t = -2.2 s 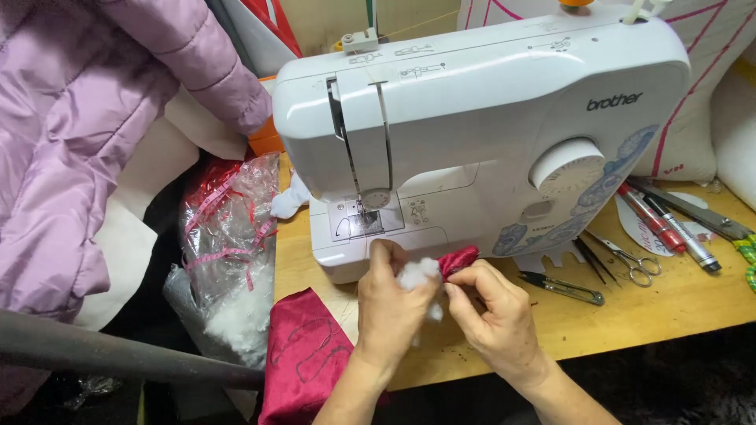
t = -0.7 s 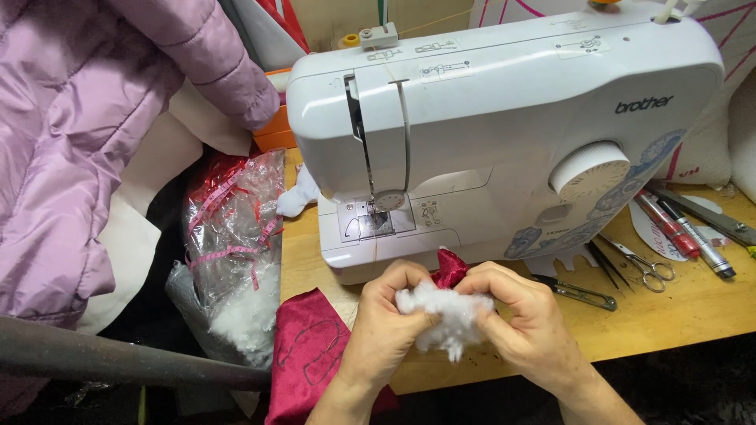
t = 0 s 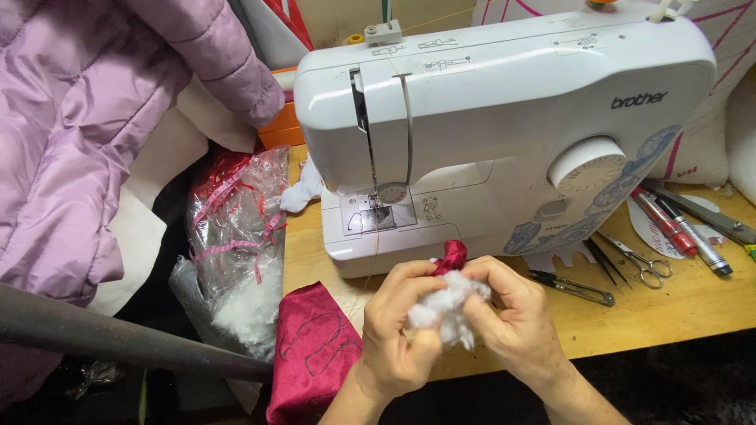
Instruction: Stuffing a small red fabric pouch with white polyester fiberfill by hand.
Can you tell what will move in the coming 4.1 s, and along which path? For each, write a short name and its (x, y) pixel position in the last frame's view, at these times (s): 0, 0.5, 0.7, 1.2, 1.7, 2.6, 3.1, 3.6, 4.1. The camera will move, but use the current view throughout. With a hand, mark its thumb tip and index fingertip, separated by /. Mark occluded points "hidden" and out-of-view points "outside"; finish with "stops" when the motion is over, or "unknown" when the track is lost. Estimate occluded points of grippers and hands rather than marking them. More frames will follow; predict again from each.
small red fabric pouch: (452, 256) (438, 264) (449, 262) (461, 254) (438, 262) (442, 264) (440, 256) (452, 259) (444, 267)
white fiberfill clump: (448, 306) (427, 305) (421, 287) (441, 300) (444, 304) (453, 299) (448, 299) (449, 297) (447, 310)
left hand: (426, 330)/(443, 288) (428, 292)/(426, 266) (423, 282)/(399, 260) (437, 292)/(439, 264) (445, 289)/(423, 283) (446, 293)/(432, 284) (452, 285)/(444, 282) (439, 293)/(435, 288) (431, 292)/(441, 288)
right hand: (466, 295)/(453, 289) (450, 301)/(448, 297) (446, 292)/(448, 295) (455, 289)/(458, 290) (458, 293)/(457, 294) (459, 300)/(455, 297) (446, 291)/(448, 296) (454, 291)/(453, 297) (456, 295)/(455, 299)

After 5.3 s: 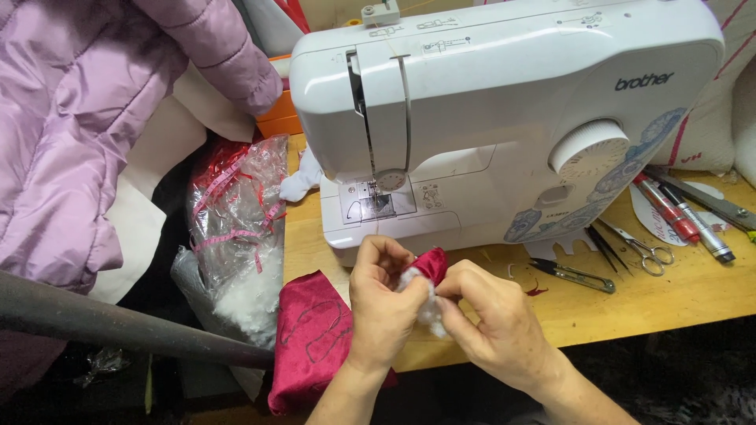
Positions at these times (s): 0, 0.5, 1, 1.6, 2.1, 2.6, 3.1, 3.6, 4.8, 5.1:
small red fabric pouch: (430, 264) (446, 249) (438, 256) (434, 258) (439, 253) (446, 258) (470, 261) (481, 271) (447, 269) (441, 268)
white fiberfill clump: (423, 295) (438, 284) (420, 276) (419, 271) (433, 271) hidden hidden hidden hidden hidden
left hand: (420, 278)/(404, 259) (430, 310)/(446, 270) (422, 283)/(409, 270) (415, 302)/(417, 289) (425, 277)/(434, 273) (423, 267)/(429, 279) (458, 274)/(461, 249) (440, 308)/(470, 261) (447, 305)/(443, 296) (416, 287)/(415, 281)
right hand: (437, 299)/(440, 303) (453, 282)/(453, 287) (444, 288)/(446, 294) (440, 287)/(441, 296) (445, 288)/(445, 291) (480, 272)/(469, 263) (474, 261)/(458, 230) (492, 259)/(467, 228) (459, 243)/(436, 233) (454, 250)/(430, 236)

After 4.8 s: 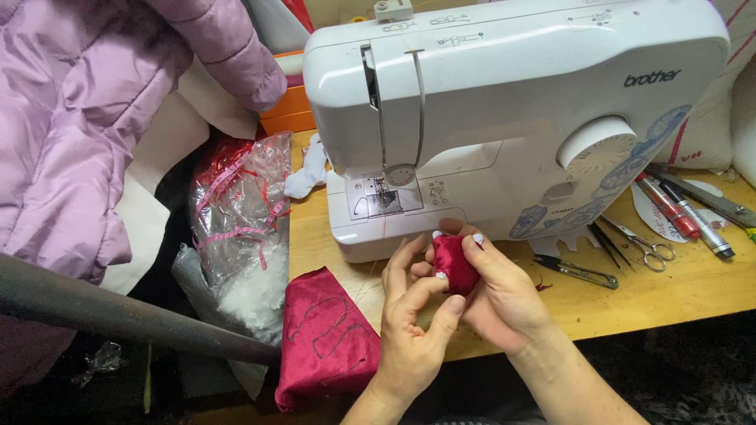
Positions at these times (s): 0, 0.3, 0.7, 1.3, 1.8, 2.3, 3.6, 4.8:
small red fabric pouch: (456, 263) (451, 262) (435, 267) (443, 264) (444, 263) (447, 259) (440, 247) (427, 268)
left hand: (458, 298)/(454, 289) (427, 280)/(426, 275) (427, 268)/(423, 264) (425, 283)/(423, 270) (434, 286)/(414, 280) (441, 284)/(430, 280) (430, 270)/(427, 266) (409, 283)/(414, 282)
right hand: (468, 238)/(444, 228) (465, 244)/(439, 230) (454, 253)/(442, 222) (454, 296)/(471, 269) (470, 295)/(480, 284) (460, 286)/(468, 274) (445, 272)/(441, 262) (429, 296)/(436, 283)

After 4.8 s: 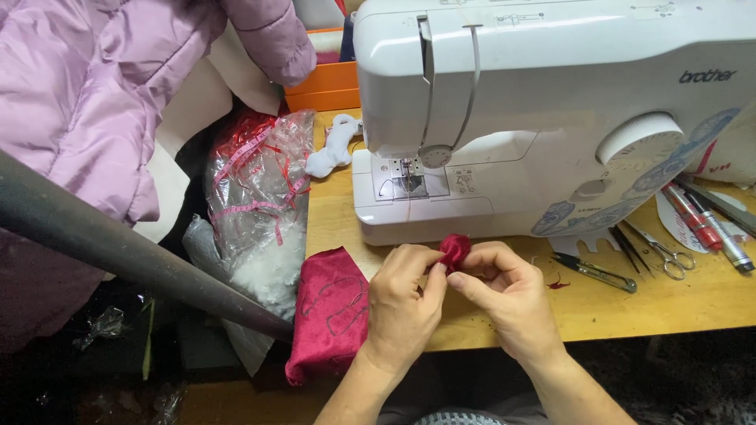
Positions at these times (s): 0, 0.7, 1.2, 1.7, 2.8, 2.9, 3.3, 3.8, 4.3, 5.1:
small red fabric pouch: (455, 250) (431, 272) (426, 284) (433, 281) (255, 207) (249, 193) (280, 182) (482, 323) (506, 350) (508, 239)
white fiberfill clump: hidden hidden hidden hidden hidden hidden (239, 177) (403, 290) (457, 286) (501, 297)
large pile of white fiberfill: (269, 272) (269, 272) (284, 269) (266, 253) (284, 260) (284, 258) (278, 267) (274, 273) stops
left hand: (437, 264)/(443, 263) outside/(207, 399) (288, 271)/(290, 229) (234, 234)/(233, 234) (271, 250)/(246, 223) (258, 251)/(260, 226) (247, 281)/(221, 246) (378, 348)/(345, 271) (461, 285)/(457, 254) (504, 303)/(502, 268)
right hand: (454, 279)/(461, 266) (451, 278)/(453, 272) (446, 286)/(441, 282) (452, 281)/(444, 278) (267, 201)/(263, 197) (260, 190)/(255, 184) (283, 171)/(273, 170) (465, 285)/(426, 273) (521, 320)/(512, 330) (515, 279)/(517, 274)

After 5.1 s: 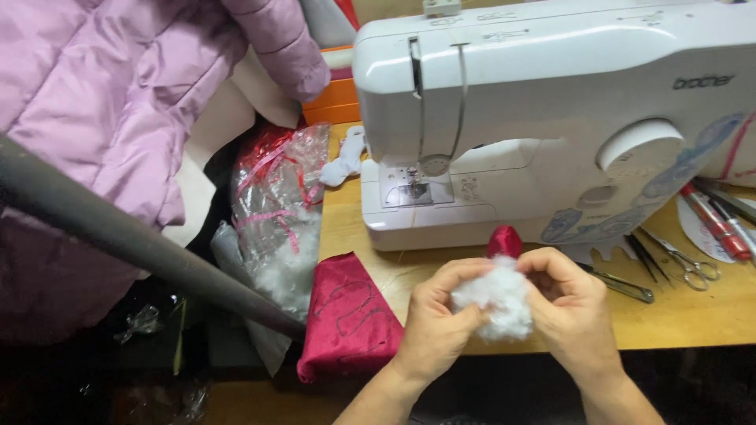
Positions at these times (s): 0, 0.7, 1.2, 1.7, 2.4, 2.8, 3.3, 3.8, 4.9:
small red fabric pouch: (504, 243) (491, 253) (480, 261) (488, 261) (490, 266) (490, 261) (488, 265) (474, 259) (490, 254)
white fiberfill clump: (496, 300) (493, 307) (406, 304) (490, 319) (488, 315) (480, 306) (486, 312) (462, 295) (484, 295)
left hand: (497, 305)/(495, 271) (483, 313)/(475, 290) (402, 308)/(392, 267) (487, 324)/(482, 284) (479, 317)/(480, 296) (473, 310)/(470, 277) (480, 314)/(480, 293) (471, 295)/(453, 284) (471, 276)/(472, 277)
right hand: (511, 282)/(513, 278) (517, 276)/(518, 268) (509, 271)/(503, 267) (505, 296)/(506, 284) (511, 309)/(506, 298) (507, 300)/(507, 289) (506, 304)/(503, 297) (482, 298)/(484, 296) (498, 296)/(495, 297)

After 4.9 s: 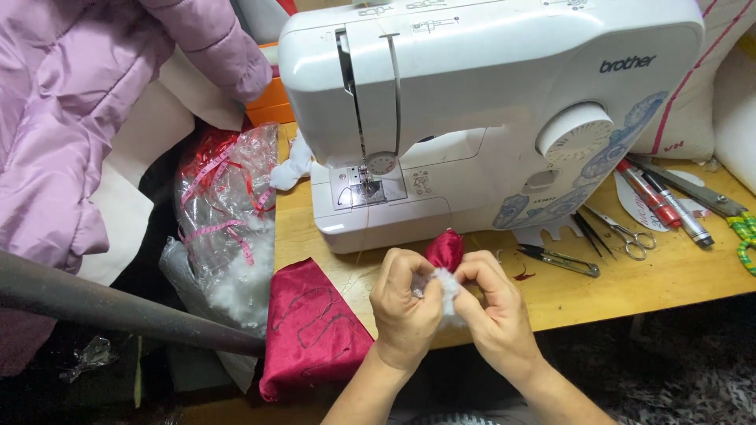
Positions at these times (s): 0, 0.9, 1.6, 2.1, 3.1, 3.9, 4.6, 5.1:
small red fabric pouch: (444, 250) (452, 249) (459, 235) (452, 249) (455, 239) (467, 233) (451, 236) (455, 229)
white fiberfill clump: (442, 293) (447, 301) (451, 288) (457, 303) (451, 291) (453, 295) (442, 279) (445, 269)
left hand: (428, 274)/(428, 276) (442, 284)/(434, 261) (438, 279)/(444, 263) (440, 289)/(437, 274) (444, 289)/(457, 285) (439, 290)/(458, 263) (442, 264)/(424, 263) (439, 288)/(444, 252)
right hand: (456, 291)/(452, 293) (462, 284)/(460, 288) (466, 274)/(462, 281) (464, 284)/(457, 285) (457, 281)/(455, 279) (477, 277)/(477, 277) (457, 281)/(451, 282) (456, 269)/(450, 275)

